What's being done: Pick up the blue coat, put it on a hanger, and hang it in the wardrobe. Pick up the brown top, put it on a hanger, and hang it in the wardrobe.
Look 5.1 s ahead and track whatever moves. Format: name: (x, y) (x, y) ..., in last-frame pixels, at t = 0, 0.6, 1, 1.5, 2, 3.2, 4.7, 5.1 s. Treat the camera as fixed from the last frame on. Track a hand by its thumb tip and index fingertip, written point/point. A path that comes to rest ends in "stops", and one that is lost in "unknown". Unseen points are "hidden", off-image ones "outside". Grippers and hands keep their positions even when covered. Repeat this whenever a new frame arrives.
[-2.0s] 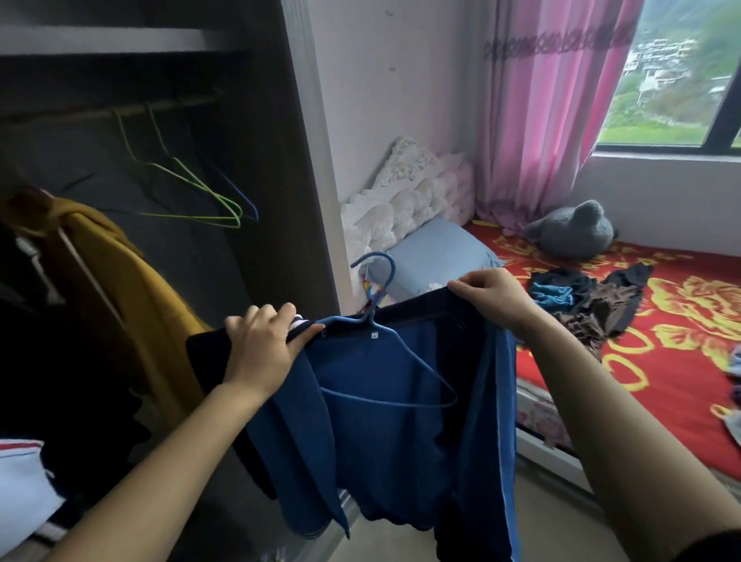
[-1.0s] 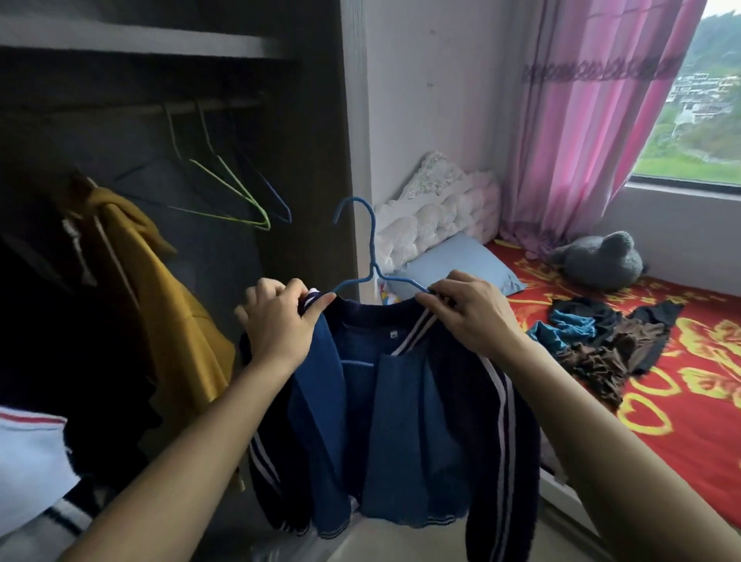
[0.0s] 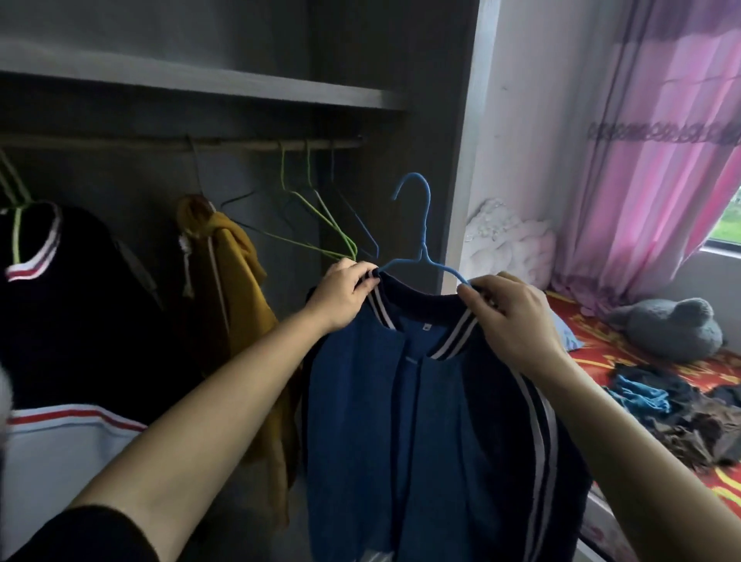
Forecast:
blue coat with striped sleeves: (423, 429) (353, 365) (304, 311) (313, 323) (314, 367) stops
blue wire hanger: (424, 257) (320, 220) (255, 169) (240, 189) (244, 202) stops
left hand: (374, 278)/(376, 273) (276, 247)/(271, 235) (218, 195)/(192, 140) (217, 198)/(190, 142) (284, 303)/(265, 272) outside outside (718, 415)/(698, 396)
right hand: (464, 285)/(462, 294) (333, 250)/(336, 260) (263, 184)/(268, 193) (257, 223)/(260, 217) (339, 307)/(344, 291) outside outside outside

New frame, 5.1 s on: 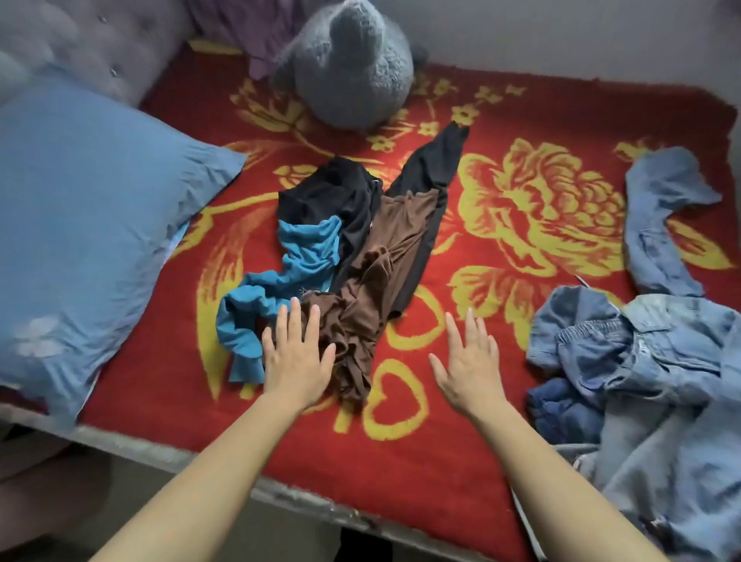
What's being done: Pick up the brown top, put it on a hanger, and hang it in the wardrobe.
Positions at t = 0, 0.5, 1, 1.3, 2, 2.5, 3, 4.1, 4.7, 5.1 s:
brown top: (365, 290) (350, 312) (372, 326) (380, 380) hidden hidden hidden hidden hidden hidden
left hand: (332, 345)/(311, 308) (344, 384)/(330, 371) (323, 427)/(326, 419) (305, 486)/(297, 467) unknown
right hand: (433, 352)/(453, 313) (365, 331)/(365, 315) (438, 380)/(450, 391) (483, 443)/(494, 453) unknown

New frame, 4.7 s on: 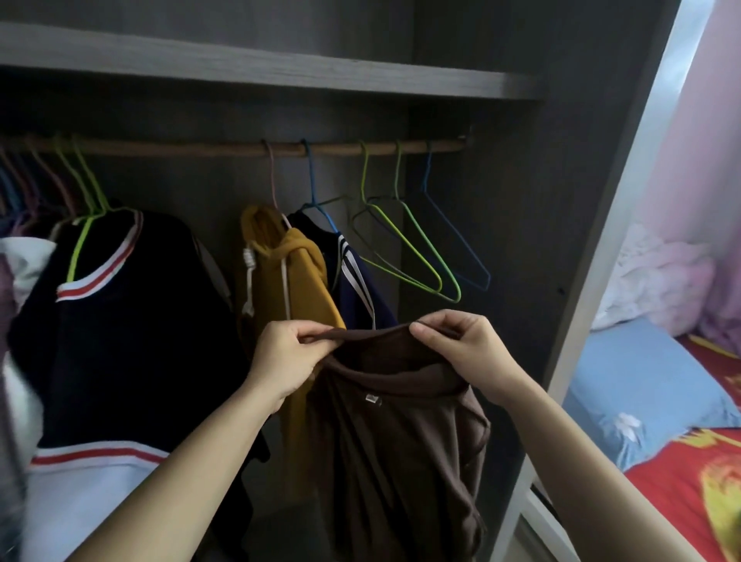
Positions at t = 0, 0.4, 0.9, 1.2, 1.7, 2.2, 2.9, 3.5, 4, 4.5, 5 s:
brown top: (399, 440) (369, 466) (328, 483) (326, 491) (319, 502) (319, 512) (362, 555) outside (370, 554) (357, 557) (379, 557)
lime green wire hanger: (382, 232) (382, 232) (382, 232) (382, 232) (359, 223) (397, 303) (508, 503) (444, 489) (418, 469) (425, 441) (386, 435)
left hand: (339, 337)/(340, 329) (328, 331)/(339, 336) (309, 349)/(319, 354) (299, 361)/(310, 371) (284, 377)/(295, 386) (309, 383)/(316, 387) (316, 435)/(309, 436) (386, 463)/(393, 459) (385, 434)/(393, 445) (393, 419)/(393, 431) (397, 416)/(361, 451)
right hand: (413, 327)/(413, 331) (416, 265)/(425, 239) (385, 275)/(402, 247) (365, 283)/(390, 265) (360, 248)/(360, 256) (404, 360)/(410, 360) (536, 502)/(525, 513) (449, 477)/(438, 503) (426, 473)/(424, 464) outside/(399, 552) outside/(451, 540)

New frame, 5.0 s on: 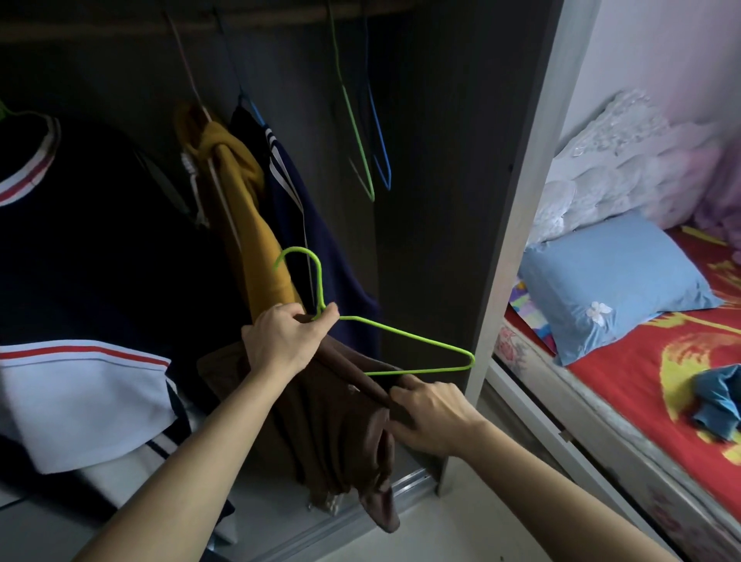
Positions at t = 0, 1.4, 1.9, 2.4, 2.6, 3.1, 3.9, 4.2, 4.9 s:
brown top: (330, 417) (394, 400) (408, 420) (321, 405) (270, 364) (269, 206) (236, 210) (236, 210) hidden
lime green wire hanger: (330, 321) (390, 301) (413, 308) (382, 271) (345, 218) (285, 48) (268, 79) (268, 79) hidden
left hand: (334, 301)/(306, 335) (338, 303)/(342, 303) (362, 282)/(365, 276) (317, 282)/(311, 252) (296, 293)/(290, 258) (254, 171)/(243, 131) (254, 220)/(248, 183) (304, 282)/(296, 244) outside
right hand: (384, 420)/(397, 402) (420, 305)/(419, 308) (435, 319)/(451, 345) (403, 277)/(407, 306) (360, 223)/(367, 254) (292, 100)/(287, 85) (332, 238)/(339, 195) (391, 301)/(416, 267) outside

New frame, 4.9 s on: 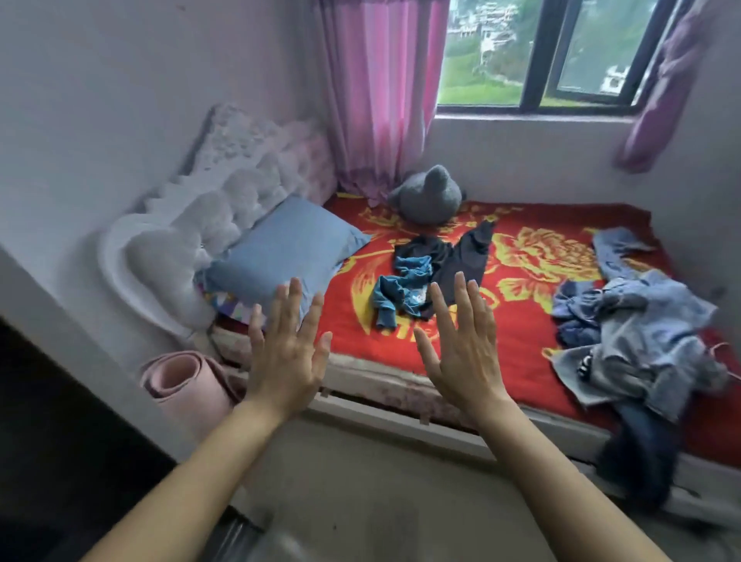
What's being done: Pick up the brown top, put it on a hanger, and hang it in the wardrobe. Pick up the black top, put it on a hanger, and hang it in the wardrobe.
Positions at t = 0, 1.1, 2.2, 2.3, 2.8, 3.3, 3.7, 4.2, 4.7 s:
black and turquoise top: (431, 272) (431, 272) (437, 302) (443, 306) (446, 313) (453, 282) (430, 259) (385, 319) (285, 491)
left hand: (325, 336)/(315, 296) (425, 284)/(420, 273) (436, 303)/(436, 306) (461, 311)/(467, 308) (477, 334)/(482, 334) (449, 297)/(452, 291) (403, 214)/(401, 206) (351, 279)/(330, 275) (151, 529)/(126, 526)
right hand: (422, 332)/(439, 289) (474, 296)/(485, 289) (456, 343)/(462, 346) (466, 356)/(474, 357) (485, 370)/(489, 378) (500, 301)/(500, 300) (458, 196)/(459, 192) (380, 258)/(381, 263) (230, 364)/(235, 364)

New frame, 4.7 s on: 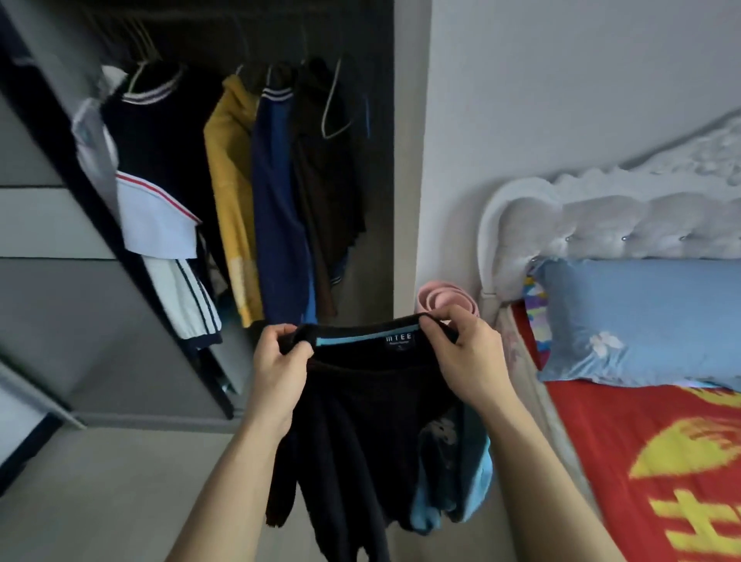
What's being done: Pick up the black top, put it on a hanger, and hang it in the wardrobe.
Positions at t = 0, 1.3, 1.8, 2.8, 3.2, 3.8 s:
black and turquoise top: (370, 429) (281, 240) (286, 240) (291, 329) (314, 400) (314, 421)
blue wire hanger: (365, 110) (365, 110) (354, 35) (289, 260) (265, 394) (282, 427)
left hand: (311, 344)/(304, 328) (263, 136)/(268, 142) (257, 132)/(267, 139) (302, 233)/(293, 237) (329, 297)/(330, 299) (340, 346)/(365, 323)
right hand: (423, 321)/(425, 324) (347, 96)/(387, 75) (351, 64)/(359, 60) (243, 261)/(269, 267) (238, 369)/(248, 365) (256, 401)/(247, 433)

